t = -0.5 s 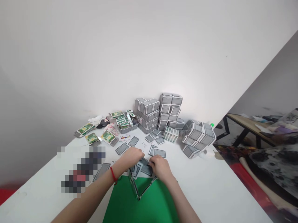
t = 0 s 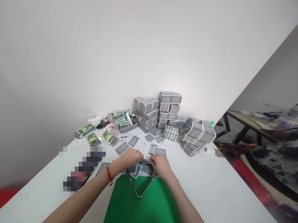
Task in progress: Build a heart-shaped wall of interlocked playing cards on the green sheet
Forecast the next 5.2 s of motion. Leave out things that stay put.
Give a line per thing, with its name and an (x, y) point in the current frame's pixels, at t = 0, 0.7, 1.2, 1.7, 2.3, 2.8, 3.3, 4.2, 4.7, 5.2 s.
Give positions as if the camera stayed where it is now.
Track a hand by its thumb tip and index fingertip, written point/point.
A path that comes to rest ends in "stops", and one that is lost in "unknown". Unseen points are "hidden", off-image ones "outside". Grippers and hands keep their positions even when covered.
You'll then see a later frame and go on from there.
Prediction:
heart-shaped wall of interlocked playing cards: (141, 176) (142, 177) (141, 177) (142, 178) (143, 181) (143, 182) (142, 183) (142, 183) (143, 181) (150, 155)
left hand: (140, 160)/(139, 162) (138, 159)/(138, 161) (132, 161)/(134, 162) (133, 161)/(136, 159) (140, 160)/(145, 162) (140, 161)/(142, 160) (140, 160)/(142, 160) (140, 158)/(140, 157) (140, 157)/(140, 154) (142, 143)/(144, 137)
right hand: (152, 162)/(151, 165) (155, 162)/(150, 163) (149, 162)/(150, 164) (149, 164)/(148, 165) (151, 156)/(149, 163) (152, 161)/(152, 155) (145, 176)/(147, 157) (147, 175)/(145, 173) (147, 171)/(146, 169) (158, 150)/(160, 137)

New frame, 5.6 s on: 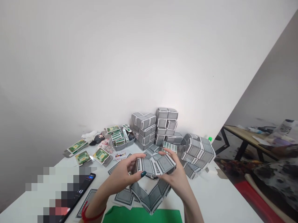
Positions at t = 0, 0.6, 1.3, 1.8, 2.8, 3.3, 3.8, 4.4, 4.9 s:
heart-shaped wall of interlocked playing cards: (153, 180) (157, 182) (155, 179) (153, 179) (152, 179) (151, 179) (149, 179) (147, 187) (142, 189)
left hand: (142, 173)/(146, 158) (144, 181)/(148, 158) (143, 166)/(147, 156) (142, 163)/(148, 156) (142, 160)/(145, 157) (143, 160)/(146, 157) unknown
right hand: (158, 173)/(165, 150) (165, 180)/(169, 154) (164, 169)/(171, 149) (166, 165)/(173, 149) (164, 161)/(171, 154) (161, 162)/(166, 155) (161, 159)/(162, 150) (153, 165)/(149, 159) (151, 162)/(149, 157)

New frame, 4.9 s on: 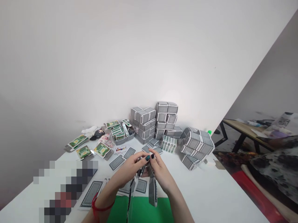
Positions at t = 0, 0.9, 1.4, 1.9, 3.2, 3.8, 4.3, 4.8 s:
heart-shaped wall of interlocked playing cards: (142, 180) (124, 165) (127, 156) (129, 156) (120, 159) stops
left hand: (148, 157)/(153, 156) (104, 138)/(109, 137) (109, 139)/(111, 137) (110, 140)/(111, 136) (102, 143)/(104, 146) (100, 143)/(103, 144) (102, 143)/(105, 143) (100, 144)/(102, 146)
right hand: (151, 154)/(149, 150) (146, 188)/(140, 161) (144, 159)/(144, 147) (141, 164)/(141, 150) (137, 166)/(133, 155) stops

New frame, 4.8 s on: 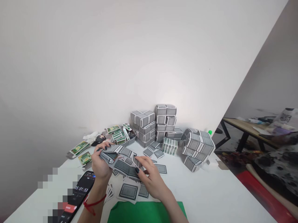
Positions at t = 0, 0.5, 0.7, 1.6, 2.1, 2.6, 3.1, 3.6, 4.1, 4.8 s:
heart-shaped wall of interlocked playing cards: (122, 162) (120, 163) (120, 163) (120, 163) (120, 163) (121, 163) (120, 163) (123, 163) (127, 164) (141, 161)
left hand: (101, 149)/(103, 151) (101, 150)/(103, 151) (101, 150)/(102, 152) (101, 149)/(102, 151) (101, 149)/(102, 152) (101, 150)/(103, 152) (101, 150)/(103, 152) (105, 150)/(107, 152) (115, 150)/(117, 151) (137, 156)/(138, 149)
right hand: (140, 171)/(134, 159) (136, 176)/(130, 164) (137, 175)/(132, 162) (137, 176)/(131, 163) (138, 176)/(131, 162) (137, 176)/(131, 163) (136, 175)/(130, 164) (136, 174)/(135, 159) (138, 170)/(138, 156) (153, 155)/(151, 149)

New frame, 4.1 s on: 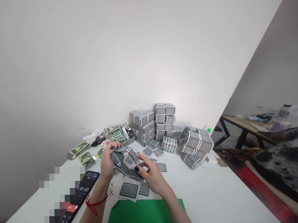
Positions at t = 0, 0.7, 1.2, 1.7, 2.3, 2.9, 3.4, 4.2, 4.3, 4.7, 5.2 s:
heart-shaped wall of interlocked playing cards: (126, 163) (140, 160) (142, 165) (146, 183) (146, 184) (148, 186) (149, 186) (149, 187) (149, 187) (146, 192) (146, 194)
left hand: (114, 149)/(116, 150) (136, 155)/(137, 148) (134, 155)/(138, 151) (134, 176)/(136, 161) (134, 188)/(140, 171) (139, 188)/(142, 169) (146, 183)/(147, 164) (144, 187)/(145, 165) (143, 184)/(146, 168) (141, 179)/(142, 181) (142, 178)/(142, 179)
right hand: (138, 169)/(137, 155) (152, 154)/(151, 148) (154, 158)/(153, 152) (160, 179)/(160, 171) (148, 181)/(146, 184) (153, 174)/(148, 163) (147, 165)/(146, 170) (154, 167)/(150, 164) (154, 173)/(148, 165) (149, 174)/(146, 173) (150, 173)/(148, 177)

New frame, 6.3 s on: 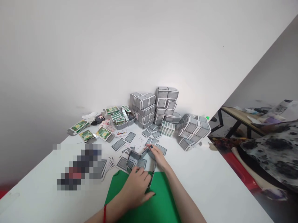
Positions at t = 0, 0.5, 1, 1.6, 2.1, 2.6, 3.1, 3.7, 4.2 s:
left hand: (153, 195)/(148, 184) (134, 168)/(137, 162) (127, 149)/(135, 147) (133, 156)/(137, 150) (129, 152)/(138, 151) (131, 150)/(138, 150) (134, 152)/(137, 149) (138, 156)/(140, 154) (137, 155)/(140, 153)
right hand: (151, 146)/(146, 145) (157, 148)/(149, 147) (155, 151)/(150, 149) (156, 150)/(150, 151) (159, 151)/(151, 151) (156, 151)/(150, 152) (156, 152)/(150, 152) (153, 153)/(149, 152) (144, 162)/(141, 163)

